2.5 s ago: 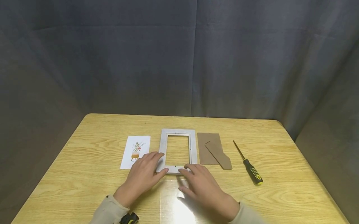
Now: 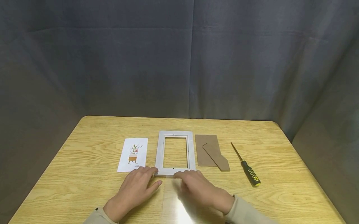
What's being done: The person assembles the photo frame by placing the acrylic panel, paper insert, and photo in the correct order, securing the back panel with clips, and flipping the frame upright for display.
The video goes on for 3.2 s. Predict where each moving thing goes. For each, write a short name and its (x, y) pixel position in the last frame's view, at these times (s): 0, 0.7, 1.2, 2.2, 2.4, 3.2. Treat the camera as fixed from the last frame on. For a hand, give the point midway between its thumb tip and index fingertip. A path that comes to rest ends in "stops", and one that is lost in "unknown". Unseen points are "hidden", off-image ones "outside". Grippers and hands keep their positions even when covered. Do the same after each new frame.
clear acrylic panel: (179, 200) (183, 190) (191, 177) (195, 156) (195, 153) (194, 141)
left hand: (161, 173) (164, 170) (168, 167) (171, 156) (170, 155) (169, 153)
right hand: (177, 179) (185, 163) (192, 154) (197, 137) (197, 135) (195, 126)

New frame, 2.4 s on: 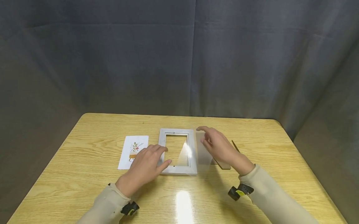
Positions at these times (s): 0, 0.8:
clear acrylic panel: (196, 151) (195, 140)
right hand: (198, 133) (196, 124)

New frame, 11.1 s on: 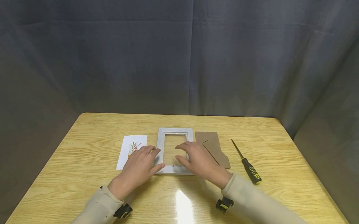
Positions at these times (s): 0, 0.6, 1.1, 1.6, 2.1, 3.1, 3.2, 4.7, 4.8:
white paper with flower print: (132, 152) (132, 152) (132, 152) (132, 152) (132, 152) (132, 151) (132, 150) (132, 139) (135, 139)
left hand: (164, 155) (158, 155) (155, 156) (151, 154) (144, 151) (144, 152) (144, 152) (131, 137) (131, 137)
right hand: (177, 150) (173, 155) (169, 157) (166, 157) (161, 157) (159, 156) (159, 156) (159, 153) (159, 152)

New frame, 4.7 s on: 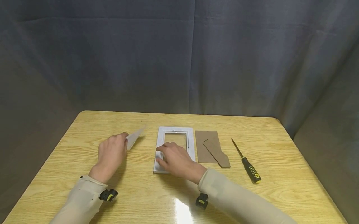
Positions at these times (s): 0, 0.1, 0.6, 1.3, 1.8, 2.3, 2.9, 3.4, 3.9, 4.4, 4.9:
white paper with flower print: (132, 138) (135, 138) (138, 135) (143, 133) (149, 133) (156, 132) (163, 134) (164, 136) (162, 138) (161, 141) (164, 143)
left hand: (131, 136) (131, 135) (133, 133) (136, 134) (143, 135) (150, 133) (158, 137) (161, 139) (158, 137) stops
right hand: (159, 152) (159, 151) (160, 150) (165, 145) (171, 144) (176, 143) (182, 144) (184, 144) stops

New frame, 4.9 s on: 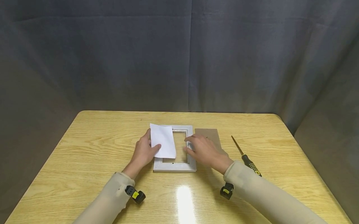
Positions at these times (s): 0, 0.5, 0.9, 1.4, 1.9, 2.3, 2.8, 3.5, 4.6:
white paper with flower print: (163, 141) (165, 146) (169, 145) (174, 145) stops
left hand: (157, 135) (158, 139) (163, 138) (169, 139) (173, 145) (175, 146) (175, 147) (174, 144) (182, 145)
right hand: (185, 142) (185, 142) (185, 142) (186, 141) (186, 141) (186, 141) (187, 142) (188, 142) (199, 141)

